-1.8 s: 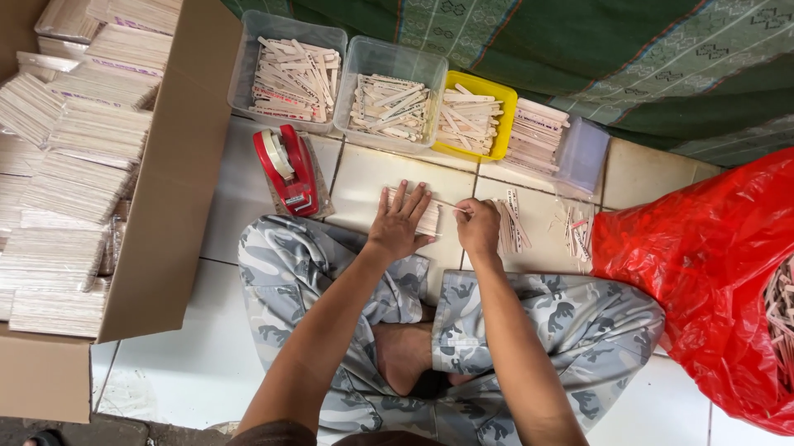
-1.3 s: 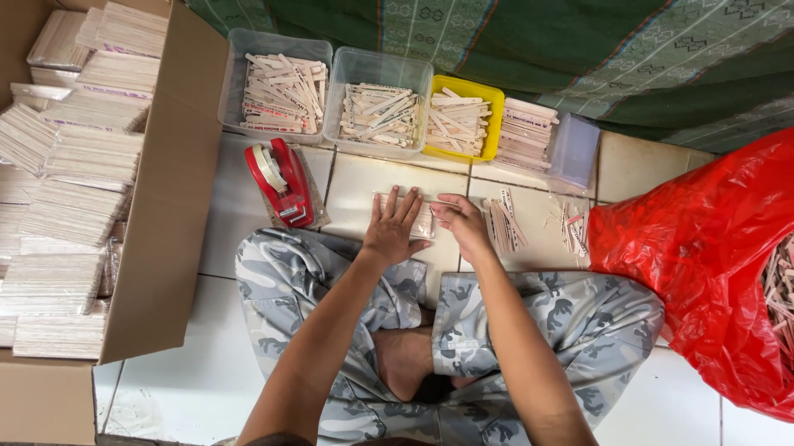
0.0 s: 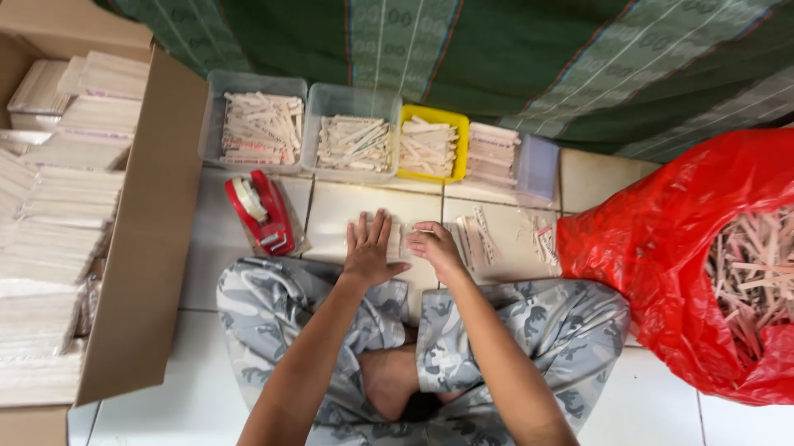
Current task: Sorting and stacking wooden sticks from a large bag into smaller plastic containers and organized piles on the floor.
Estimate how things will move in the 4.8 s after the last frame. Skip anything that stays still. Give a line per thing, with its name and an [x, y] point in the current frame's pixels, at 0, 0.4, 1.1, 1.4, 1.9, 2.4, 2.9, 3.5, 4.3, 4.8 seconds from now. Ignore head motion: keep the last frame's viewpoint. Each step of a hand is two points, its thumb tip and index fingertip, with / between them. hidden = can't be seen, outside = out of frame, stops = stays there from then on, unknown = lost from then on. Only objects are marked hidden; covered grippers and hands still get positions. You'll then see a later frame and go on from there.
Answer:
wooden stick with pink print: hidden hidden hidden hidden hidden hidden hidden [487, 139] [415, 250] [430, 247]
left hand: [408, 267]/[387, 217] [404, 267]/[390, 224] [407, 268]/[394, 225] [406, 265]/[392, 223] [407, 263]/[393, 223] [407, 263]/[394, 223] [407, 262]/[395, 221] [407, 264]/[395, 222] [399, 236]/[400, 237] [381, 253]/[390, 220]
right hand: [417, 231]/[417, 224] [494, 162]/[490, 159] [493, 157]/[490, 153] [484, 154]/[488, 147] [478, 150]/[480, 148] [469, 152]/[478, 146] [471, 151]/[473, 148] [482, 141]/[482, 136] [411, 240]/[410, 234] [440, 250]/[438, 250]

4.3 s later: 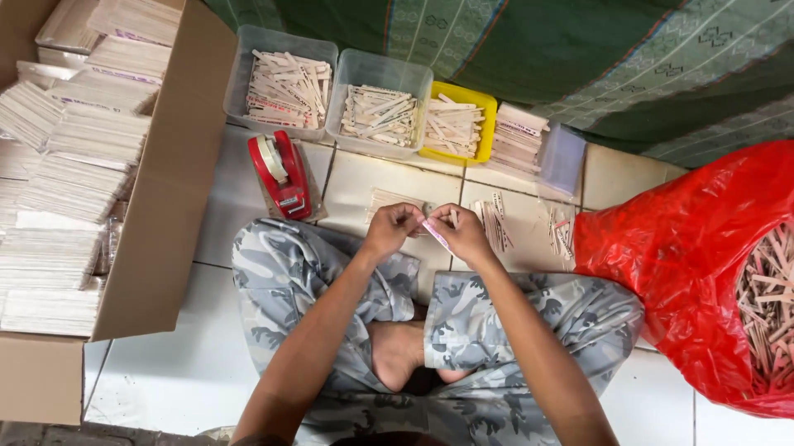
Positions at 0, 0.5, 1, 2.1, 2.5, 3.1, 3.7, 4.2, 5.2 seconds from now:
wooden stick with pink print: [435, 234] [448, 233] [422, 231] [418, 229] [419, 223] hidden hidden hidden hidden
printed wooden stick: hidden hidden hidden hidden hidden hidden [431, 226] [429, 210] [433, 205]
left hand: [421, 218]/[422, 220] [401, 234]/[412, 202] [398, 233]/[409, 205] [411, 235]/[410, 196] [419, 246]/[415, 194] [413, 218]/[411, 198] [410, 216]/[410, 201] [410, 219]/[412, 204] [424, 244]/[417, 194]
right hand: [433, 224]/[432, 218] [458, 238]/[456, 237] [432, 234]/[428, 232] [428, 234]/[421, 223] [423, 230]/[422, 214] [447, 218]/[440, 212] [432, 233]/[430, 224] [434, 217]/[433, 213] [445, 211]/[444, 208]

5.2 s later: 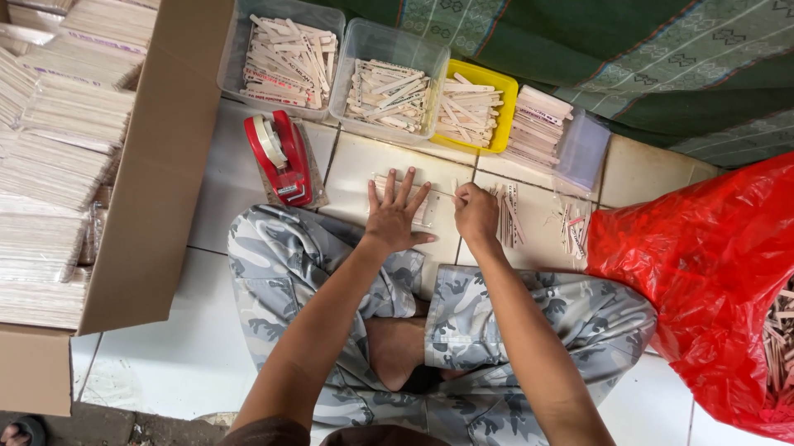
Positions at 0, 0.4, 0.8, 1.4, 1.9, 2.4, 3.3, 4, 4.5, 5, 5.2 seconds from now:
clear plastic packet of wooden sticks: [402, 198] [402, 198] [402, 198] [402, 198] [402, 198] [402, 198] [413, 212] stops
printed wooden stick: [444, 195] [429, 190] [423, 179] [465, 175] stops
left hand: [434, 237]/[428, 184] [433, 241]/[421, 179] [431, 228]/[411, 181] [427, 231]/[411, 189] [427, 242]/[417, 184] [431, 237]/[415, 187] [421, 235]/[419, 193] [433, 221]/[421, 182] [433, 236]/[418, 182] stops
right hand: [457, 201]/[456, 198] [437, 190]/[430, 180] [431, 202]/[433, 190] [453, 197]/[450, 190] [429, 193]/[422, 184] [428, 211]/[437, 196] [429, 193]/[440, 187] [437, 208]/[442, 194] [437, 199]/[442, 185] [438, 187]/[440, 175] [437, 195]/[438, 187]

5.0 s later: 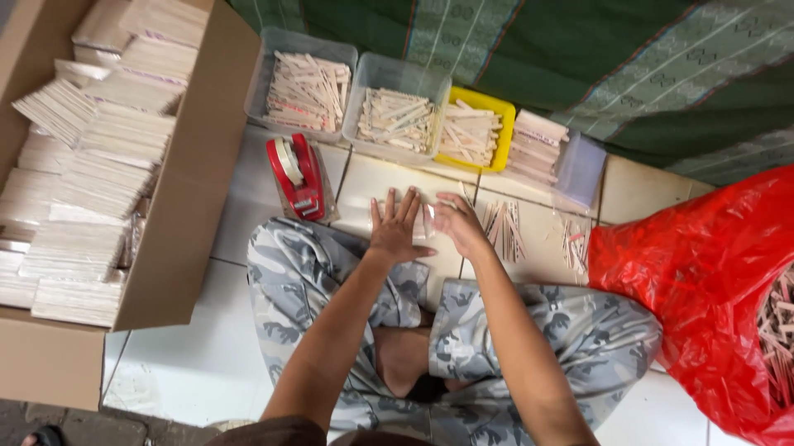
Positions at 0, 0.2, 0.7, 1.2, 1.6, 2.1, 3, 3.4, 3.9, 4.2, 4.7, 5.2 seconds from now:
clear plastic packet of wooden sticks: [402, 219] [402, 219] [402, 219] [402, 219] [402, 219] [402, 219] [402, 219] [402, 219] [409, 213] [406, 210] [407, 208] [408, 203]
printed wooden stick: [464, 193] [464, 193] [464, 193] [449, 207] hidden hidden hidden hidden hidden hidden hidden hidden
printed wooden stick: hidden hidden hidden hidden hidden [507, 210] [466, 209] [481, 205] [461, 212] [450, 227] [440, 228] [438, 225]
left hand: [433, 254]/[417, 197] [434, 253]/[416, 196] [434, 250]/[418, 191] [443, 246]/[424, 204] [426, 232]/[415, 208] [423, 229]/[415, 208] [424, 228]/[421, 206] [423, 227]/[419, 206] [427, 220]/[425, 199] stops
right hand: [438, 203]/[441, 193] [438, 211]/[439, 204] [440, 221]/[441, 208] [455, 222]/[455, 210] [509, 224]/[514, 228] [500, 222]/[506, 222] [469, 198]/[453, 217] [484, 194]/[478, 224] [465, 209]/[457, 212] [449, 231]/[448, 228] [436, 231]/[435, 226] [437, 230]/[435, 227]

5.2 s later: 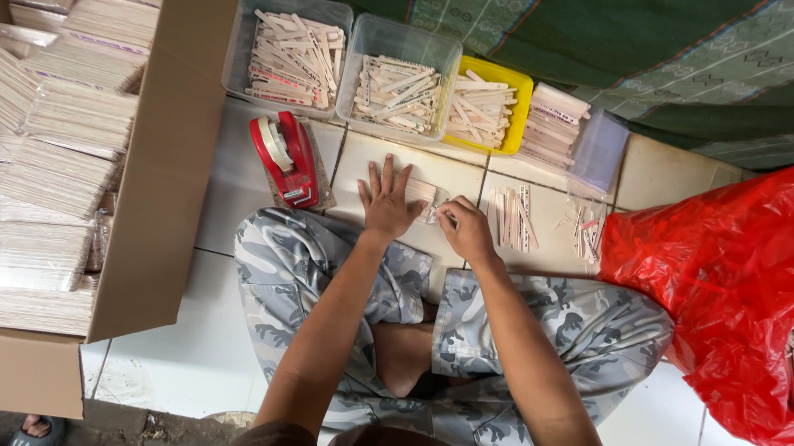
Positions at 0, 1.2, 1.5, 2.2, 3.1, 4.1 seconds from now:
clear plastic packet of wooden sticks: [411, 196] [411, 196] [411, 195] [410, 198] [401, 181] [394, 183]
printed wooden stick: [442, 212] [438, 213] [435, 211] [437, 212] [425, 206] hidden
left hand: [424, 202]/[408, 168] [421, 208]/[414, 182] [420, 209]/[414, 183] [420, 209]/[414, 181] [411, 193]/[386, 156] [404, 200]/[392, 158]
right hand: [440, 217]/[438, 214] [437, 215]/[438, 213] [436, 212]/[437, 215] [434, 217]/[433, 220] [429, 214]/[431, 219] [401, 208]/[405, 204]

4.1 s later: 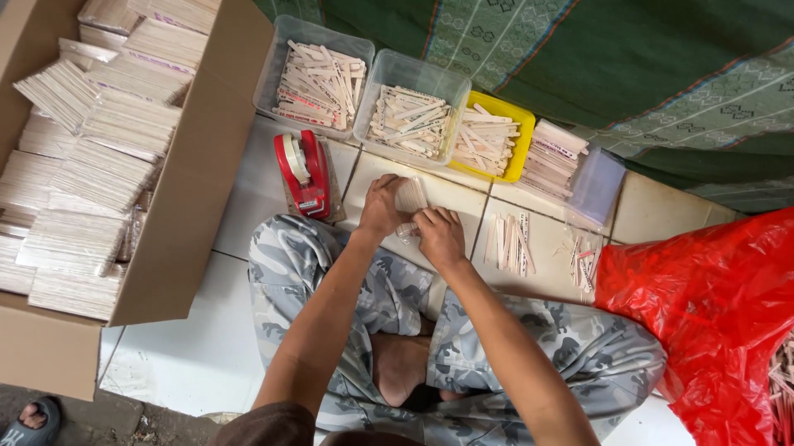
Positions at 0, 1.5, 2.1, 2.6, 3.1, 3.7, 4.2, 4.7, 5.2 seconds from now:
clear plastic packet of wooden sticks: [408, 202] [441, 229] [451, 236] [450, 221] [445, 205] [451, 195] [447, 192] [450, 197] [449, 200]
left hand: [416, 220]/[406, 180] [440, 253]/[436, 216] [445, 221]/[434, 205] [438, 211]/[440, 204] [430, 199]/[434, 193] [432, 192]/[438, 188] [432, 188]/[429, 175] [434, 191]/[443, 189] [442, 196]/[439, 191]
right hand: [412, 227]/[416, 223] [466, 237]/[472, 231] [470, 226]/[481, 220] [466, 218]/[472, 212] [461, 204]/[464, 199] [466, 200]/[467, 197] [464, 196]/[465, 191] [464, 198]/[461, 197] [467, 200]/[459, 201]

